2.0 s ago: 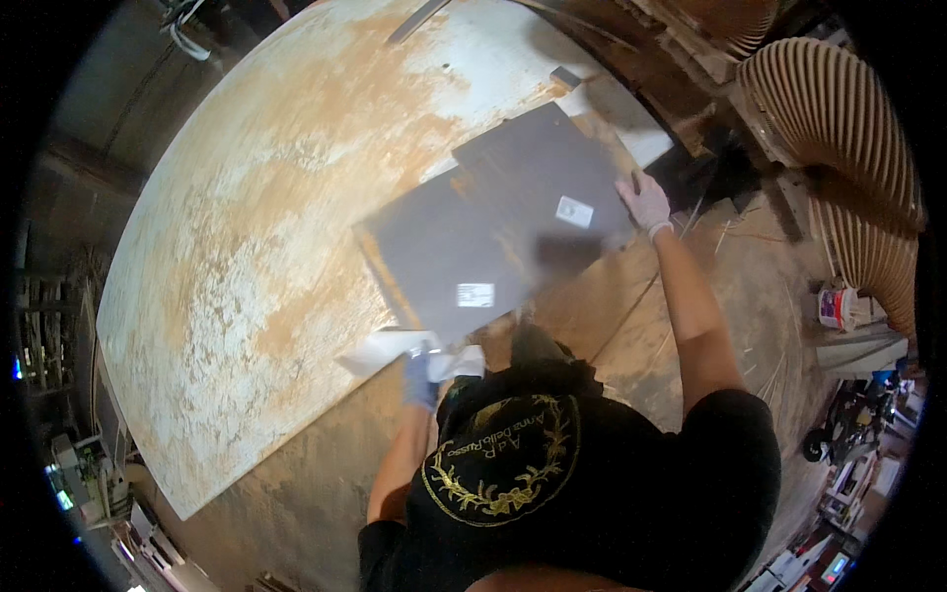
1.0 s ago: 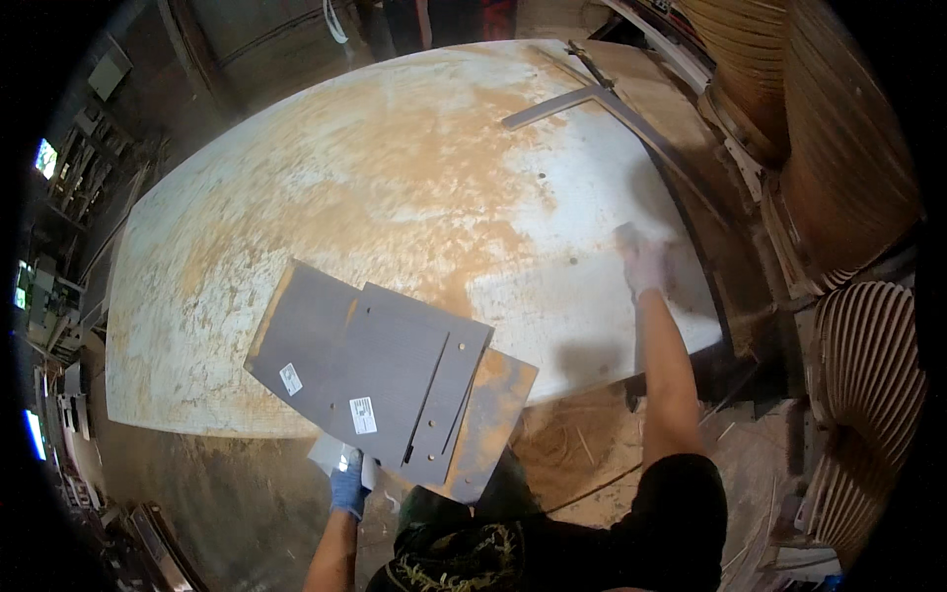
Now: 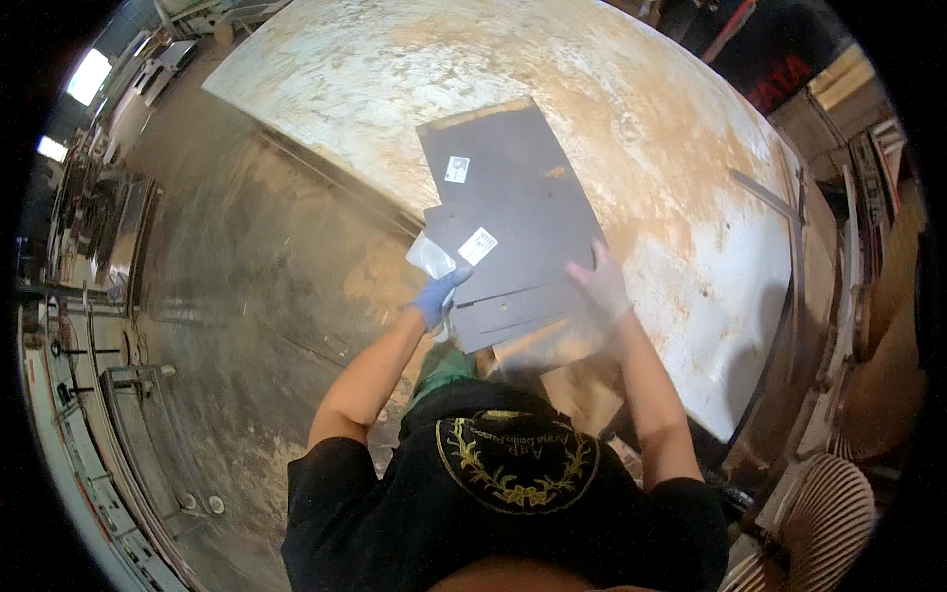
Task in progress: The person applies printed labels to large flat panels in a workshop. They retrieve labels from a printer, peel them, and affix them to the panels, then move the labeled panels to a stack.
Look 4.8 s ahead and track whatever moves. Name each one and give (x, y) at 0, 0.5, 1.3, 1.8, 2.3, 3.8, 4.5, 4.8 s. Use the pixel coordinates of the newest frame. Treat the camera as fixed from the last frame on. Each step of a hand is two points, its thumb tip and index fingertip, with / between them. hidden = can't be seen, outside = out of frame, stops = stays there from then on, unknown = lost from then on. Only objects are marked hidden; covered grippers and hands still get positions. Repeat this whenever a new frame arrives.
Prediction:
stack of small grey panels: (511, 269) (429, 282) (225, 279) (182, 311) (144, 276) (111, 242) (122, 258) (123, 259)
large grey labeled panel: (511, 189) (564, 222) (420, 103) (272, 71) (270, 128) (156, 199) stops
white label backing strip: (431, 260) (348, 311) (205, 341) (180, 354) (141, 308) (103, 263) (114, 272) (116, 285)
left hand: (470, 272)/(468, 269) (372, 318)/(382, 315) (207, 323)/(214, 318) (176, 332)/(184, 337) (141, 292)/(146, 294) (104, 252)/(107, 256) (116, 264)/(119, 268) (123, 279)/(125, 282)
right hand: (571, 268)/(599, 240) (584, 357)/(565, 354) (352, 161)/(356, 166) (219, 93)/(230, 98) (199, 130)/(200, 140) (132, 203)/(136, 204) (129, 226)/(133, 227) (148, 224)/(156, 222)

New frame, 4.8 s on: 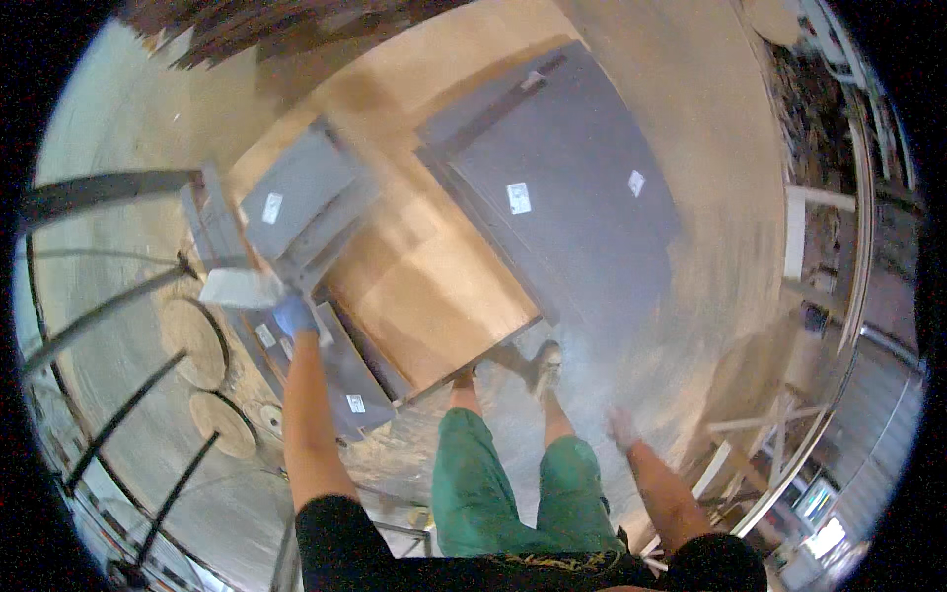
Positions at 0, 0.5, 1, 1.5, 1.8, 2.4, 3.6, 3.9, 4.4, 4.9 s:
stack of small grey panels: (308, 203) (327, 196) (327, 196) hidden hidden hidden hidden hidden hidden hidden
large grey labeled panel: (574, 200) (585, 202) (548, 191) (548, 191) hidden hidden hidden hidden hidden hidden
white label backing strip: (241, 289) (397, 385) (393, 423) (714, 358) (743, 451) (720, 509) (652, 560) (649, 566) (659, 560) hidden
left hand: (297, 300)/(299, 309) (435, 409)/(432, 407) (432, 410)/(430, 409) (696, 404)/(693, 406) (728, 470)/(725, 467) (718, 503)/(714, 499) (694, 555)/(693, 554) (691, 561)/(691, 560) (702, 556)/(705, 556) (698, 563)/(701, 565)
right hand: (609, 408)/(614, 403) (615, 310)/(601, 311) (586, 392)/(585, 392) (694, 473)/(693, 454) (704, 499)/(705, 491) (724, 521)/(722, 517) (651, 565)/(650, 561) (650, 569)/(644, 569) (659, 564)/(652, 566) (647, 580)/(645, 579)

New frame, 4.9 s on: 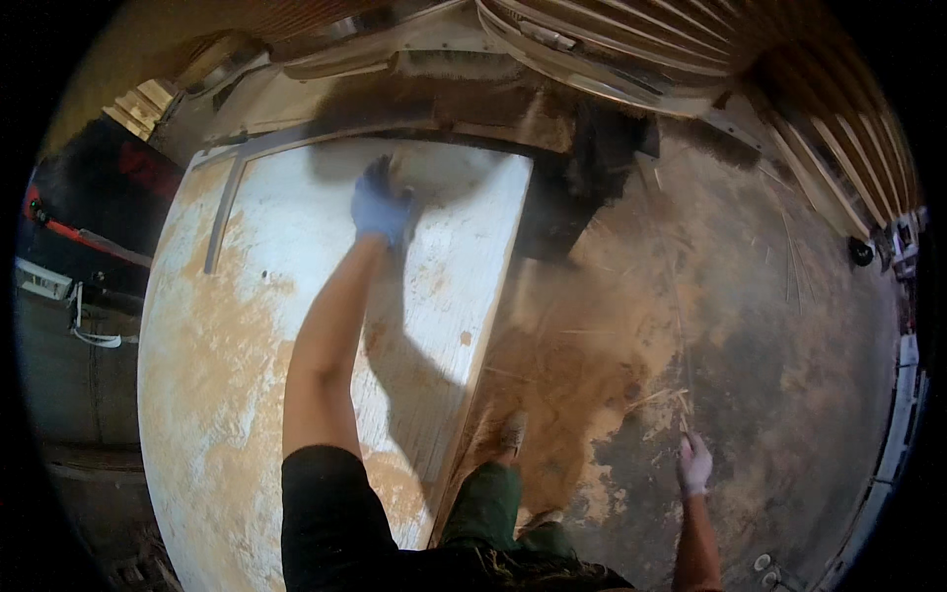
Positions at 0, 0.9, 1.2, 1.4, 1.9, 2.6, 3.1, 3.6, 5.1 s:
T-shaped grey offcut: (296, 136) (295, 201) (279, 325) (285, 362) (327, 336) (354, 277) (373, 307) (459, 297) (866, 274)
long thin offcut strip: (682, 333) (686, 354) (755, 346) (727, 367) (696, 464) (736, 483) (754, 462) (736, 465) (841, 377)
left hand: (404, 191)/(385, 157) (377, 238)/(379, 206) (353, 440)/(356, 403) (377, 466)/(322, 448) (393, 478)/(342, 450) (341, 426)/(326, 376) (373, 471)/(348, 440) (468, 451)/(447, 406) (846, 283)/(847, 258)
right hand: (684, 438)/(686, 432) (694, 512)/(689, 515) (712, 521)/(709, 520) (698, 533)/(695, 532) (657, 574)/(654, 574) (642, 579)/(634, 581) (642, 566)/(633, 568) (627, 582)/(622, 579) (826, 438)/(822, 445)

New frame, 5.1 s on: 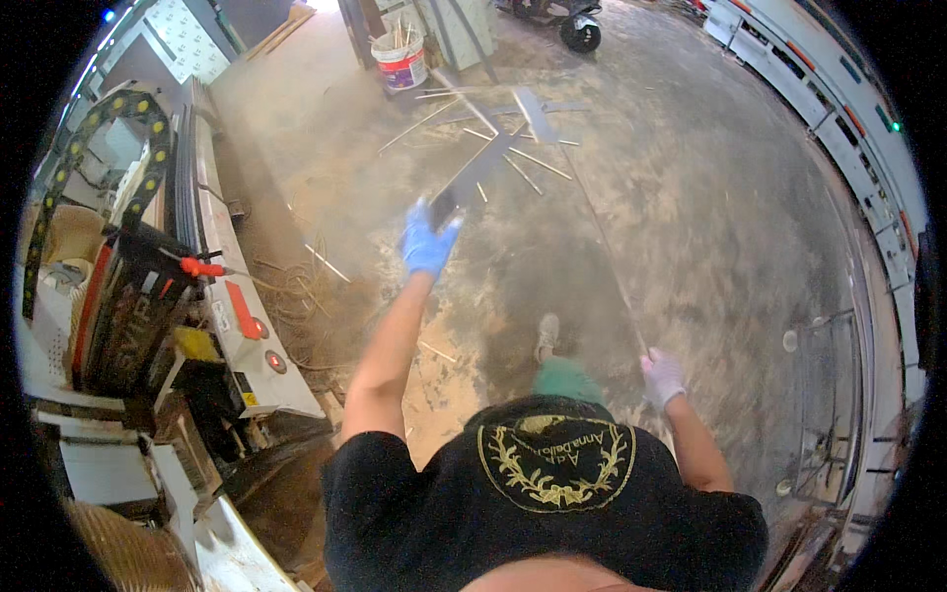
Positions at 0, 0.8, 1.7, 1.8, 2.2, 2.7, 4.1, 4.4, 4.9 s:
white label backing strip: hidden hidden hidden hidden hidden (489, 74) (361, 99) (394, 82) (394, 42)
T-shaped grey offcut: (473, 175) (482, 128) stops
long thin offcut strip: (610, 259) (495, 107) (385, 147) (385, 143) (419, 81) (428, 112) hidden hidden hidden
snapped piece of thin strip: hidden hidden (509, 38) (493, 59) (472, 75) hidden hidden hidden hidden
orange air blow gun: (200, 268) (200, 268) (200, 268) (200, 268) (200, 268) (200, 268) (282, 231) (303, 162) (294, 110)
left hand: (459, 226)/(432, 204) (325, 120)/(331, 120) (335, 158)/(339, 155) (336, 155)/(339, 152) (404, 82)/(410, 89) (361, 146)/(354, 170) (288, 268)/(291, 275) (322, 179)/(316, 185) (308, 122)/(309, 125)
right hand: (643, 356)/(651, 358) (560, 118)/(570, 116) (534, 24)/(534, 27) (539, 37)/(538, 40) (534, 33)/(529, 40) (476, 65)/(479, 75) (350, 91)/(357, 98) (391, 70)/(392, 74) (398, 28)/(404, 25)

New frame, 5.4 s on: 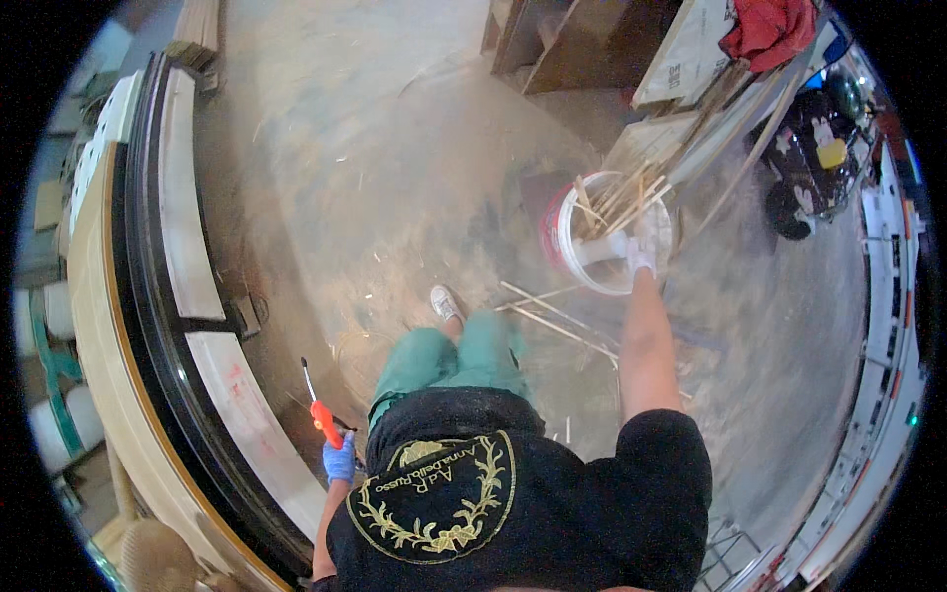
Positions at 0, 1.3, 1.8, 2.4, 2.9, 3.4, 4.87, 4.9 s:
orange air blow gun: (324, 420) (298, 263) (196, 127) (145, 66) (94, 192) (97, 159) (103, 329) (102, 326)
left hand: (352, 434)/(351, 436) (328, 274)/(326, 282) (214, 147)/(206, 142) unknown
right hand: (628, 237)/(637, 239) (532, 156)/(541, 154) (212, 146)/(216, 152) (148, 78)/(153, 79) (102, 189)/(109, 183) (101, 157)/(107, 155) (104, 333)/(114, 330) (102, 332)/(113, 330)

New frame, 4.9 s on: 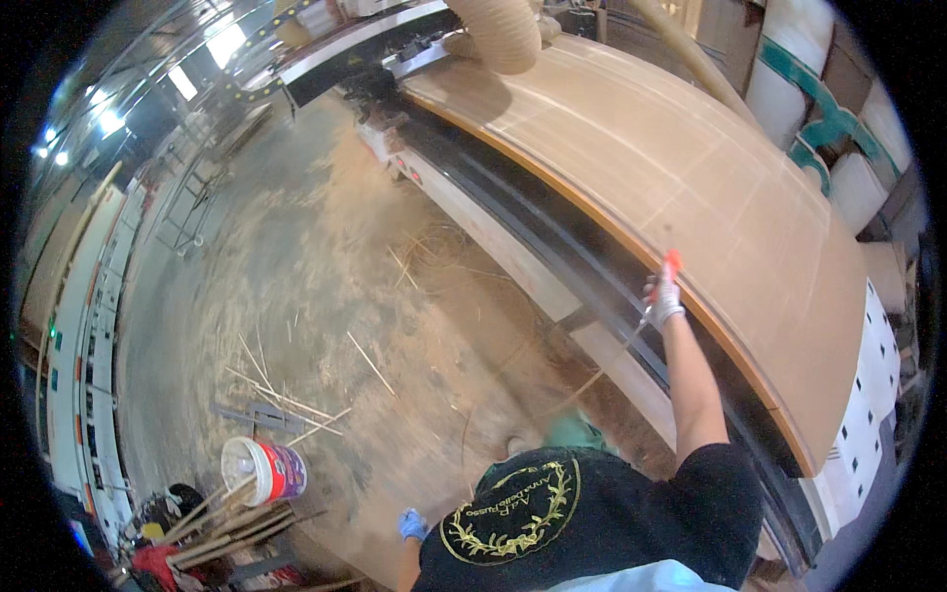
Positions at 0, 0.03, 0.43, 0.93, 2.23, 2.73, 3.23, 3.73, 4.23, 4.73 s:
orange air blow gun: (670, 266) (682, 265) (680, 179) (555, 97) (454, 175) (419, 110) (396, 91) (427, 86) (337, 143) (330, 121)
left hand: (412, 510)/(419, 511) (410, 505)/(416, 507) (395, 428)/(396, 430) (368, 367)/(368, 366) (344, 381)/(342, 380) (327, 344)/(326, 344) (331, 299)/(333, 302) (317, 297)/(319, 300) (287, 334)/(289, 339) (274, 268)/(276, 273)
right hand: (666, 261)/(653, 275) (676, 258)/(662, 272) (673, 173)/(662, 186) (545, 99)/(543, 115) (445, 166)/(454, 182) (416, 108)/(415, 121) (394, 92)/(396, 100) (424, 84)/(419, 94) (333, 142)/(337, 148) (328, 119)/(329, 129)

